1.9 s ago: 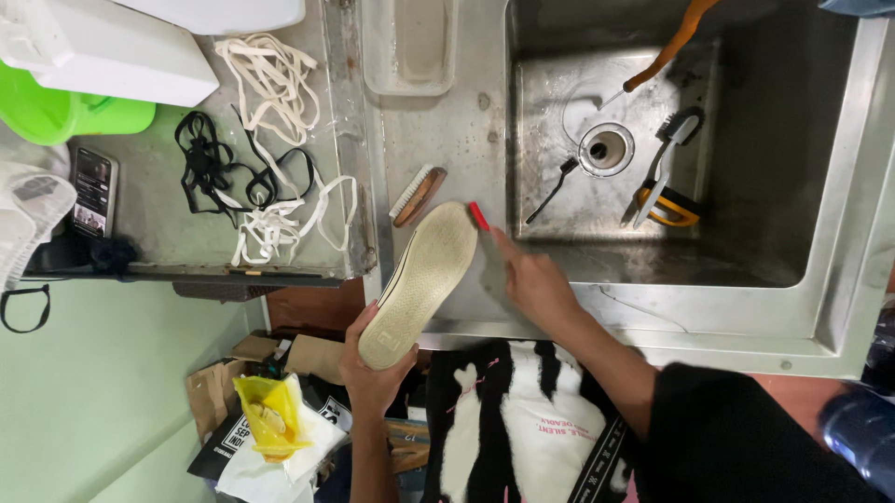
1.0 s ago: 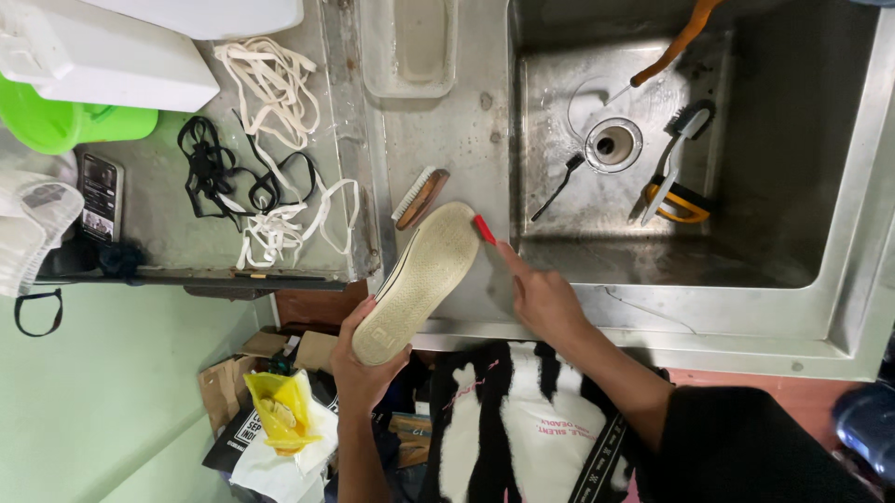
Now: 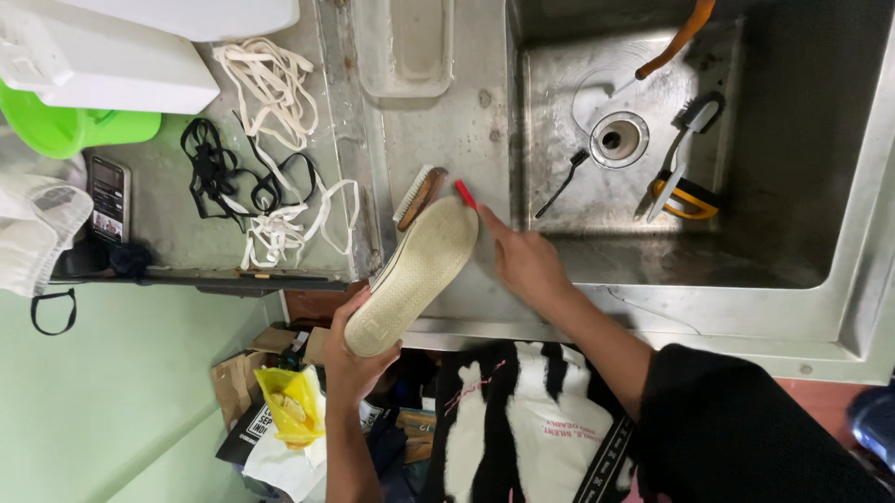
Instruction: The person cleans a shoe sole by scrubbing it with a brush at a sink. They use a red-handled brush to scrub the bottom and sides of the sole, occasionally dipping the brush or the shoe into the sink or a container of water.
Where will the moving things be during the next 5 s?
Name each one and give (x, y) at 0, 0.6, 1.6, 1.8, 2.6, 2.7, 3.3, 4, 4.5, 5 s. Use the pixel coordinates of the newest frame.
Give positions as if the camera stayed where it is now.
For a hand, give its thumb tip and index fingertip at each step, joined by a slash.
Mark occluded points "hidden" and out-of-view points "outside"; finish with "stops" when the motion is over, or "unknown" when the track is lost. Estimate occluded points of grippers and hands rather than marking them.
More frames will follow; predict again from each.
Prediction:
sneaker with cream sole: (414, 277) (414, 275) (418, 280) (420, 277) (434, 313) (436, 313) (435, 311) (441, 314) stops
red-handled brush: (475, 205) (487, 220) (490, 254) (480, 215) (535, 246) (533, 253) (529, 231) (521, 246) (520, 246) (527, 243)
left hand: (403, 342)/(368, 293) (393, 343)/(367, 290) (405, 349)/(372, 297) (408, 347)/(372, 293) (421, 384)/(392, 342) (421, 384)/(392, 344) (419, 379)/(389, 347) (421, 383)/(399, 351) (425, 380)/(401, 352) (429, 377)/(402, 349)
right hand: (503, 245)/(479, 210) (512, 265)/(495, 221) (517, 303)/(497, 263) (504, 257)/(485, 221) (537, 246)/(541, 257) (525, 249)/(534, 262) (496, 229)/(496, 253) (497, 232)/(488, 245) (491, 228)/(492, 263) (497, 225)/(501, 257)

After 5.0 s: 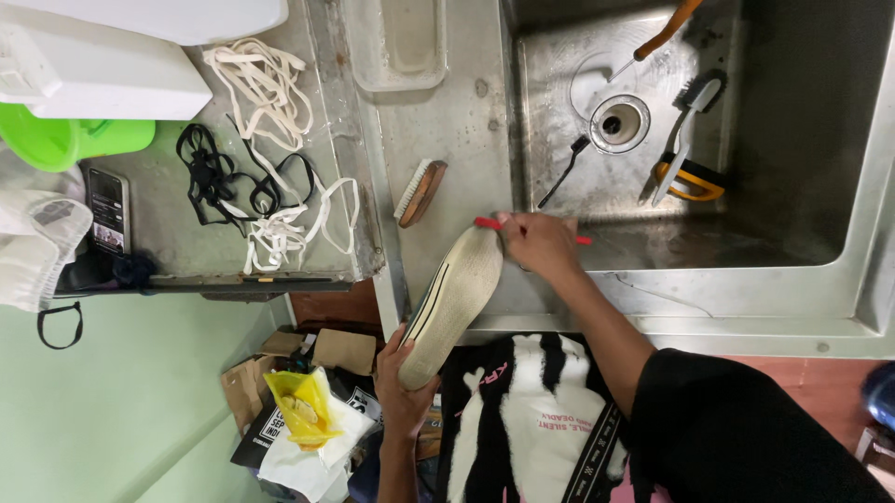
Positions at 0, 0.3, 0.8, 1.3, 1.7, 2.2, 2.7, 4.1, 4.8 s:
sneaker with cream sole: (452, 305) (453, 304) (453, 305) (450, 305) (451, 305) (451, 303) (450, 304) (419, 299) (454, 250)
red-handled brush: (531, 231) (535, 231) (527, 233) (523, 246) (533, 239) (531, 233) (527, 221) (499, 243) (553, 190)
left hand: (439, 371)/(410, 345) (436, 373)/(411, 344) (437, 372)/(414, 346) (438, 378)/(411, 344) (440, 377)/(410, 342) (437, 379)/(411, 340) (438, 380)/(412, 336) (396, 367)/(385, 314) (442, 310)/(404, 301)
right hand: (500, 214)/(505, 247) (505, 216)/(501, 240) (498, 218)/(492, 227) (493, 236)/(489, 247) (504, 231)/(516, 263) (504, 222)/(493, 230) (496, 226)/(503, 240) (470, 230)/(469, 253) (453, 240)/(530, 186)

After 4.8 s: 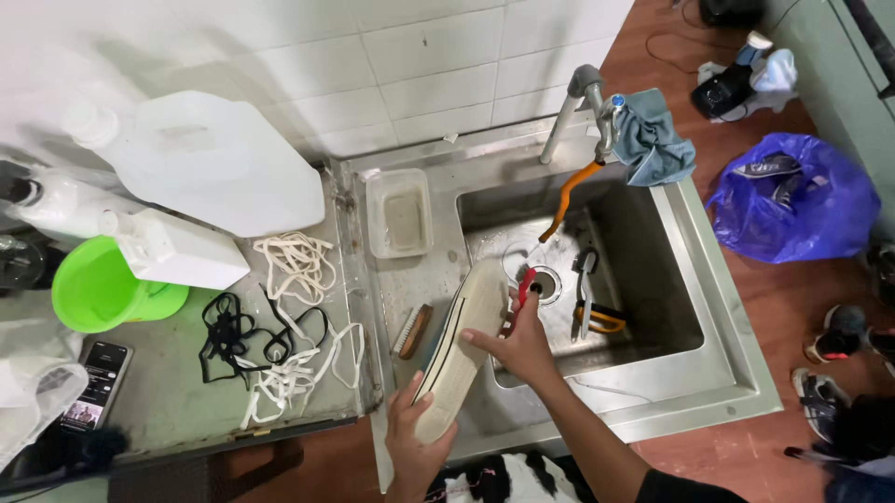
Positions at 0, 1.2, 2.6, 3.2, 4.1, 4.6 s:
sneaker with cream sole: (461, 349) (452, 383) (451, 378) (441, 388) (450, 388) (454, 390)
red-handled brush: (523, 293) (499, 388) (483, 395) (496, 359) (498, 340) (504, 346)
left hand: (453, 414)/(428, 398) (432, 322)/(442, 332) (463, 367)/(459, 353) (394, 359)/(438, 364) (393, 364)/(449, 364) (401, 363)/(451, 365)
right hand: (465, 333)/(506, 299) (447, 423)/(490, 386) (443, 416)/(478, 390) (468, 366)/(473, 363) (460, 383)/(475, 367) (470, 373)/(485, 361)

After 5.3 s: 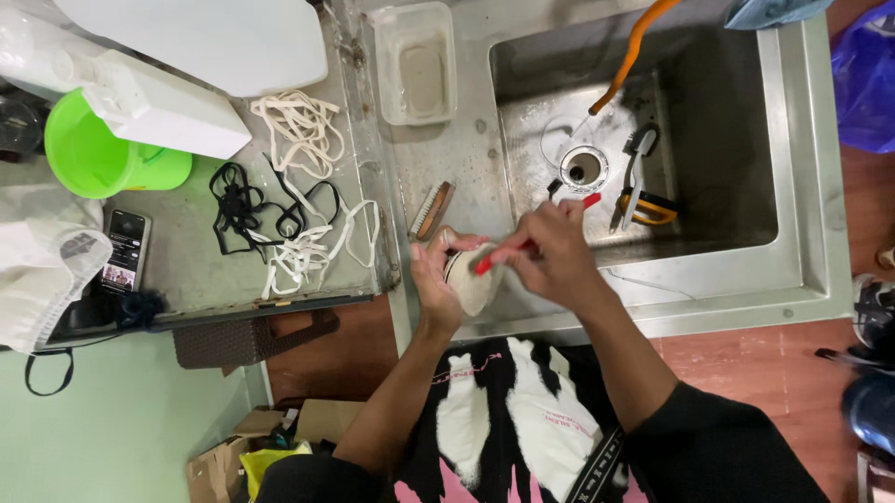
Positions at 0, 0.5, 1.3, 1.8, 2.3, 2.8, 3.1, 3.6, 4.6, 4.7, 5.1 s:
sneaker with cream sole: (473, 281) (473, 278) (474, 273) (467, 284) (466, 290) (451, 284) (461, 293) (462, 290) (472, 277) (468, 279) (465, 279)
red-handled brush: (534, 235) (533, 235) (530, 236) (525, 256) (513, 271) (510, 264) (517, 256) (495, 278) (518, 265) (507, 271) (508, 262)
left hand: (402, 250)/(470, 256) (389, 263)/(469, 251) (391, 273)/(468, 245) (384, 286)/(453, 264) (391, 285)/(458, 270) (375, 274)/(433, 268) (396, 281)/(443, 277) (414, 267)/(449, 275) (436, 260)/(449, 253) (442, 262)/(450, 251) (444, 265)/(455, 254)
right hand: (491, 261)/(512, 248) (486, 262)/(502, 252) (483, 255)/(506, 247) (489, 253)/(506, 257) (475, 269)/(494, 273) (469, 259)/(489, 263) (474, 256)/(496, 257) (451, 281)/(472, 278) (485, 259)/(500, 261) (473, 268)/(488, 268) (478, 258)/(490, 259)

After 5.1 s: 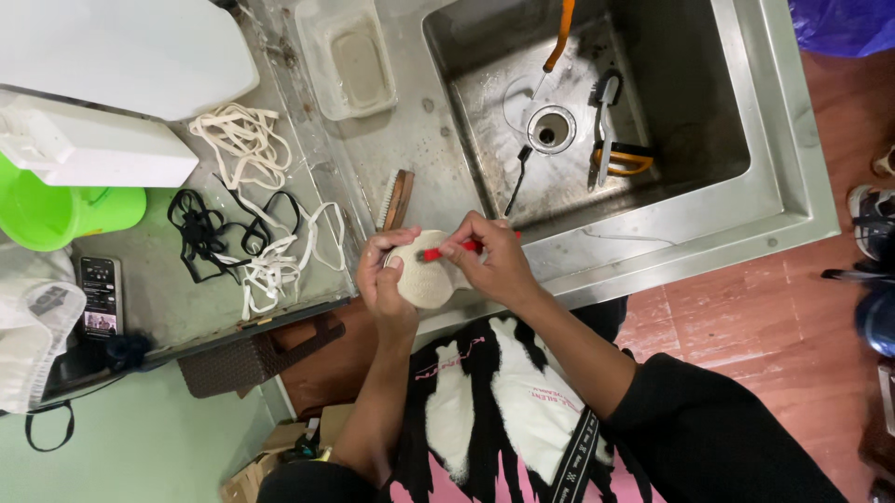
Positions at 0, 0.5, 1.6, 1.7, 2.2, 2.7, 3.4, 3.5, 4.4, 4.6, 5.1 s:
red-handled brush: (468, 246) (487, 238) (465, 254) (477, 238) (483, 244) (460, 265) (474, 251) (464, 264) (468, 258) (479, 253) (466, 263)
left hand: (399, 260)/(410, 247) (400, 262)/(409, 248) (406, 265)/(406, 250) (410, 274)/(408, 250) (408, 276)/(404, 251) (403, 278)/(402, 253) stops
right hand: (438, 247)/(450, 246) (458, 238)/(471, 236) (444, 254)/(453, 253) (460, 238)/(468, 239) (457, 243)/(465, 244) (436, 262)/(444, 262) (453, 248)/(459, 248) (430, 265)/(439, 266) (448, 257)/(454, 255) (457, 251)/(464, 248) (444, 261)/(449, 257)

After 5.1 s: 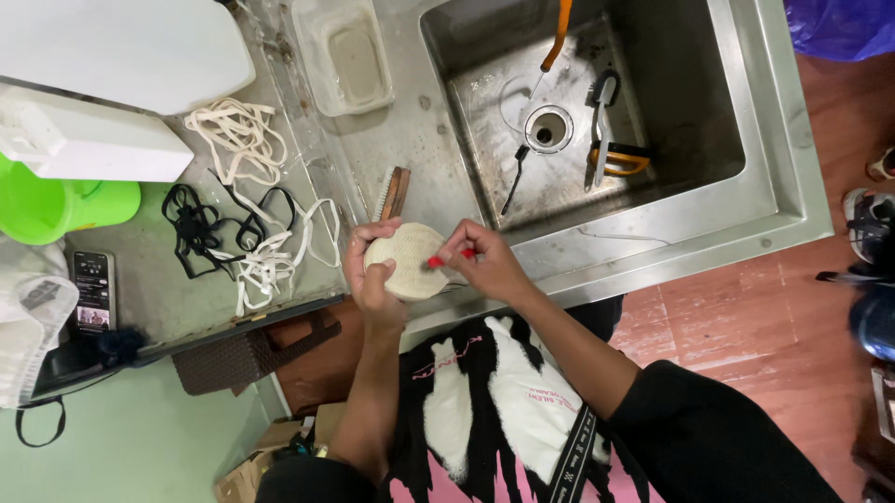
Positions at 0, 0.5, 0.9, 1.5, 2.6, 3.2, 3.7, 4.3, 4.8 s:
sneaker with cream sole: (410, 261) (408, 261) (408, 262) (409, 263) (408, 259) (397, 264) (440, 264) (431, 262) (426, 257)
red-handled brush: (459, 256) (455, 256) (454, 259) (484, 246) (463, 251) (459, 255) (471, 259) (466, 254) (457, 247)
left hand: (391, 264)/(389, 243) (390, 263)/(388, 242) (390, 264)/(388, 240) (383, 265)/(381, 244) (390, 263)/(389, 238) (387, 264)/(389, 239) (348, 278)/(352, 226) (170, 288)/(107, 291) (180, 289)/(71, 272)
right hand: (437, 253)/(442, 250) (430, 250)/(433, 253) (428, 255)/(433, 255) (457, 241)/(461, 240) (440, 247)/(445, 249) (442, 249)/(452, 249) (446, 304)/(435, 218) (441, 302)/(430, 215) (437, 295)/(426, 209)

